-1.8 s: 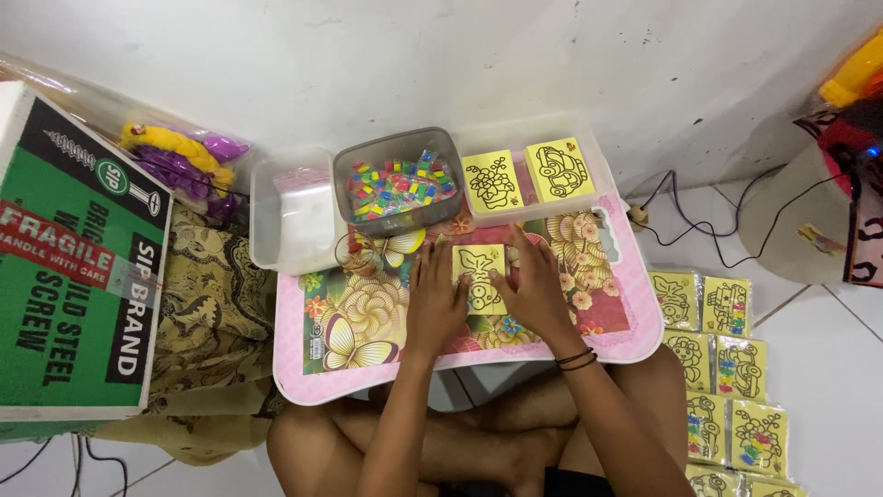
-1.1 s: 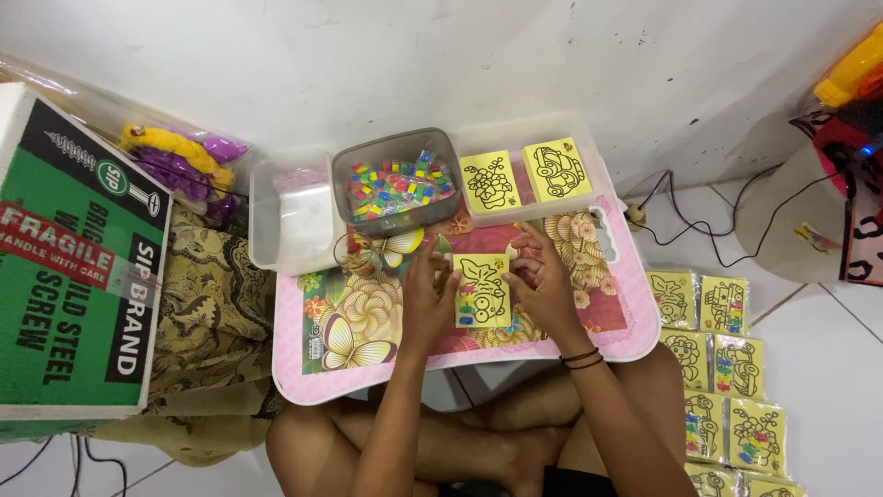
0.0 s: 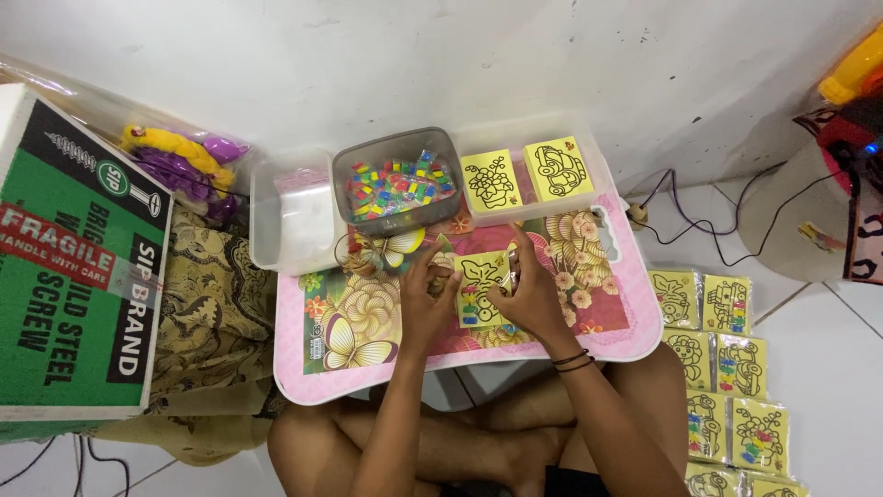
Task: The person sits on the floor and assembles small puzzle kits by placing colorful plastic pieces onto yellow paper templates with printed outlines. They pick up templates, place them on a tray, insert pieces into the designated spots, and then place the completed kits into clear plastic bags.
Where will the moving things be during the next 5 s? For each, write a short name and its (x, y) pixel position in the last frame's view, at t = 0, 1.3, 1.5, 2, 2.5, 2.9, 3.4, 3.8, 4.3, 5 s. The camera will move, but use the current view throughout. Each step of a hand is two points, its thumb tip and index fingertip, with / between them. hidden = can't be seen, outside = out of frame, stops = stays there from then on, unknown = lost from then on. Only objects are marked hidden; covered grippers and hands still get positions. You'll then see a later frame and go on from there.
bagged yellow fish card kit: (483, 289) (497, 287) (568, 263) (791, 376) (778, 358) (766, 350) (762, 339) (758, 339) (758, 342) (757, 360)
left hand: (461, 275)/(442, 245) (454, 276)/(447, 250) (446, 277)/(448, 264) (446, 286)/(448, 275) (449, 283)/(446, 275) (457, 286)/(455, 280) (460, 285)/(458, 280) (458, 286)/(457, 278) (461, 285)/(458, 278) (474, 285)/(474, 273)
right hand: (493, 290)/(513, 224) (518, 266)/(522, 257) (600, 245)/(600, 244) (837, 381)/(830, 377) (811, 361)/(809, 357) (790, 342)/(791, 337) (722, 341)/(741, 320) (722, 352)/(738, 323) (726, 343)/(752, 317) (611, 257)/(616, 264)

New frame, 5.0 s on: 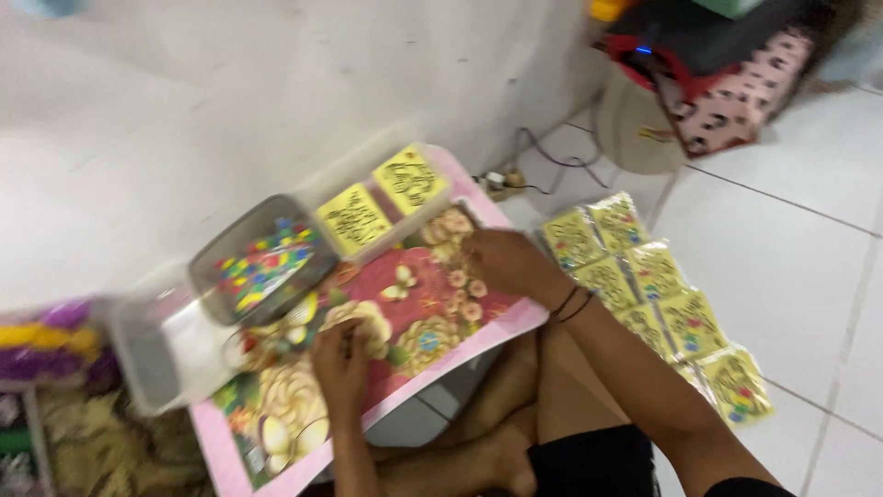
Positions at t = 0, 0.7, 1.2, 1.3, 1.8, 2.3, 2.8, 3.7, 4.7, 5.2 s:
clear plastic bag: hidden hidden hidden hidden (214, 329) (138, 312) (207, 271) (347, 301) (352, 288) (338, 296)
left hand: (361, 335)/(358, 323) (346, 328)/(349, 315) (169, 317)/(159, 300) (167, 325)/(163, 311) (225, 336)/(212, 319) (157, 306)/(160, 297) (195, 284)/(200, 260) (303, 340)/(325, 285) (320, 306)/(327, 316) (319, 305)/(328, 316)
right hand: (472, 257)/(481, 262) (354, 300)/(361, 290) (356, 303)/(349, 295) (355, 303)/(348, 294) (360, 299)/(352, 293) (362, 298)/(356, 291) (387, 265)/(386, 283) (380, 260)/(378, 260) (385, 254)/(386, 267) (368, 264)/(365, 279)

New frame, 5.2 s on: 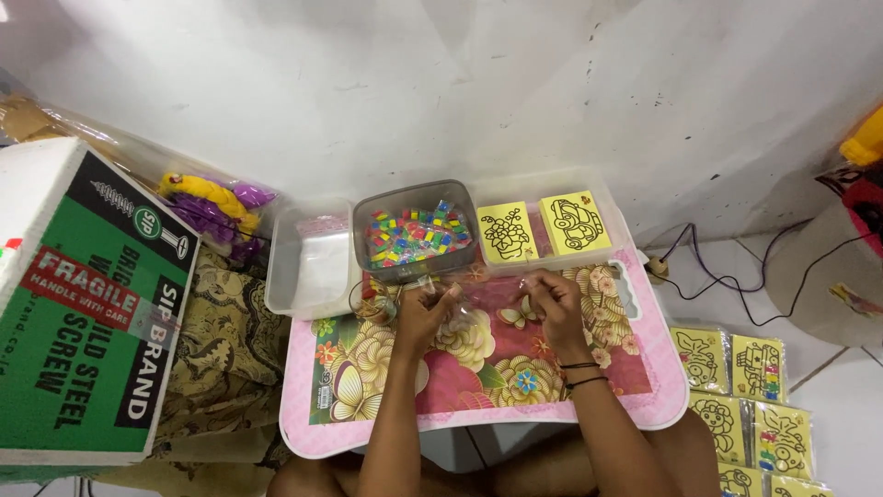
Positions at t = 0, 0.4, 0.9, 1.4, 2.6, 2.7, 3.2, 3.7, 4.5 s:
clear plastic bag: (480, 293) (474, 294) (475, 292) (478, 287) (477, 289) (477, 288) (493, 286) stops
left hand: (454, 292)/(457, 305) (426, 282)/(442, 314) (466, 299)/(459, 314) (455, 289)/(454, 305) (460, 291)/(456, 305) (461, 294)/(458, 305) (456, 285)/(458, 308) (470, 295)/(464, 311) (463, 289)/(464, 305)
right hand: (528, 276)/(517, 289) (531, 277)/(506, 263) (535, 275)/(507, 261) (559, 270)/(528, 254) (553, 281)/(520, 288) (549, 288)/(518, 295) (550, 292)/(521, 307) (554, 291)/(525, 306) (541, 295)/(533, 299)

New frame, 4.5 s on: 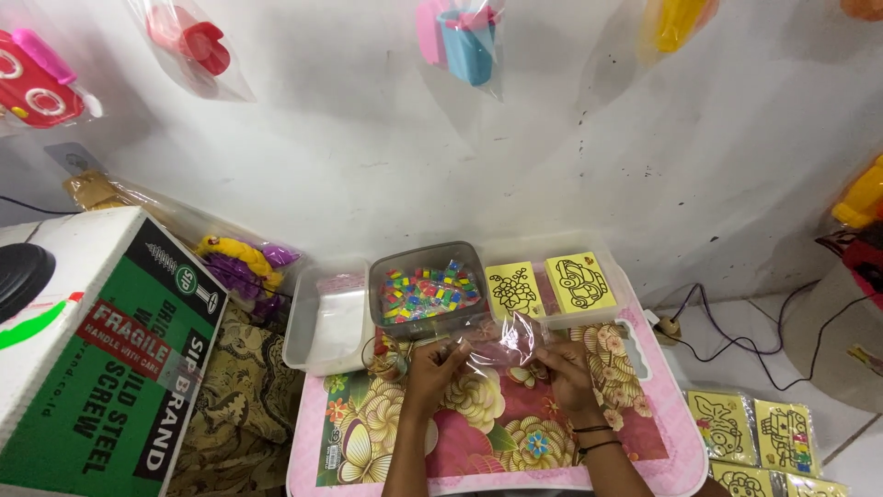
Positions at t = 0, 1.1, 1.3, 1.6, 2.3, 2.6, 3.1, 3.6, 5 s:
yellow flower outline card: (513, 290) (513, 290) (513, 290) (513, 290) (508, 291) (510, 285) (568, 281) (551, 333) (561, 325)
clear plastic bag: (498, 341) (493, 332) (486, 330) (478, 333) (480, 334) (484, 334) (480, 338) stops
right hand: (543, 354)/(536, 358) (565, 341)/(552, 324) (563, 319)/(555, 314) (539, 285)/(548, 289) (535, 297)/(544, 292) (538, 295)/(544, 291) (570, 292)/(615, 265) (572, 330)/(592, 310) (576, 336)/(616, 322)

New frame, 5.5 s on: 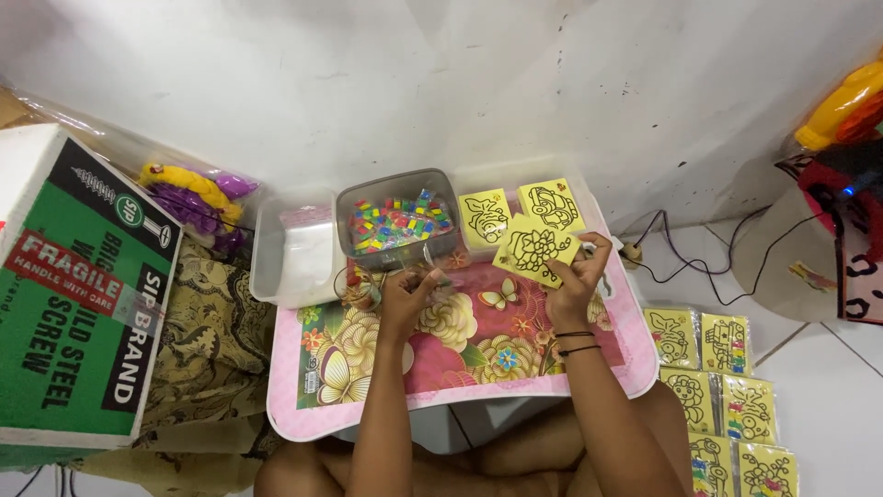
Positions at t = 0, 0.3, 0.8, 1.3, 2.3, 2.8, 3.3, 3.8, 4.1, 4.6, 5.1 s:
yellow flower outline card: (535, 250) (531, 252) (522, 254) (510, 262) (483, 264) (474, 260) (463, 263) (458, 268) (454, 269) (456, 272) (461, 270)
left hand: (440, 274)/(439, 286) (439, 274)/(437, 287) (437, 272)/(436, 290) (445, 279)/(448, 288) (453, 292)/(451, 288) (452, 287)/(448, 285) (454, 290)/(446, 289) (452, 291)/(444, 293) (451, 291)/(446, 292) (453, 293)/(445, 294) (445, 278)/(439, 298)
right hand: (553, 260)/(589, 241) (546, 258)/(580, 235) (542, 257)/(567, 231) (525, 252)/(544, 226) (518, 255)/(520, 244) (512, 257)/(513, 247) (503, 263)/(501, 252) (502, 268)/(498, 257) (501, 268)/(497, 259) (492, 277)/(493, 265) (497, 269)/(500, 264)

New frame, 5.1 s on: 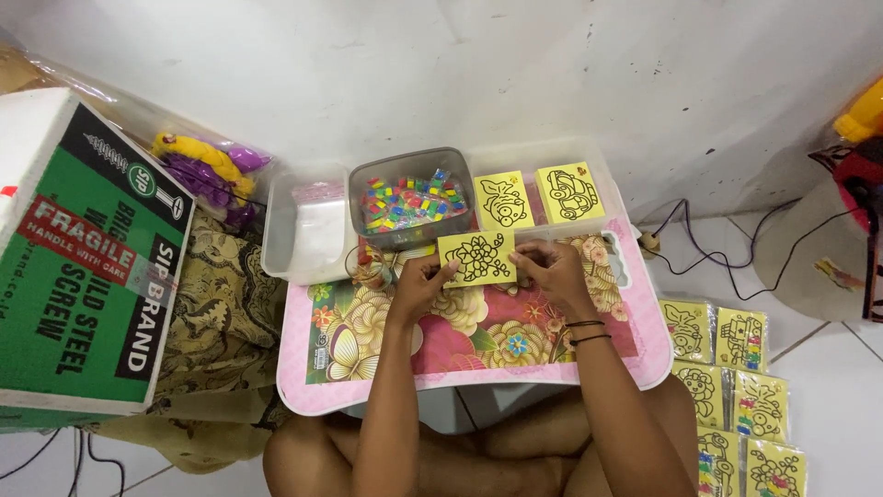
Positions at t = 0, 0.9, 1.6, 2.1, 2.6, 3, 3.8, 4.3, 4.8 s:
yellow flower outline card: (476, 257) (477, 256) (473, 259) (473, 259) (472, 257) (467, 266) (458, 269) stops
clear plastic bag: (480, 257) (481, 256) (480, 258) (480, 257) (479, 255) (469, 266) (459, 269) stops
right hand: (513, 258)/(516, 252) (511, 259)/(514, 243) (519, 247)/(513, 242) (543, 233)/(524, 224) (568, 221)/(572, 209) (419, 211)/(418, 216) (392, 208)/(425, 223) (386, 205)/(433, 240) (386, 210)/(434, 246)

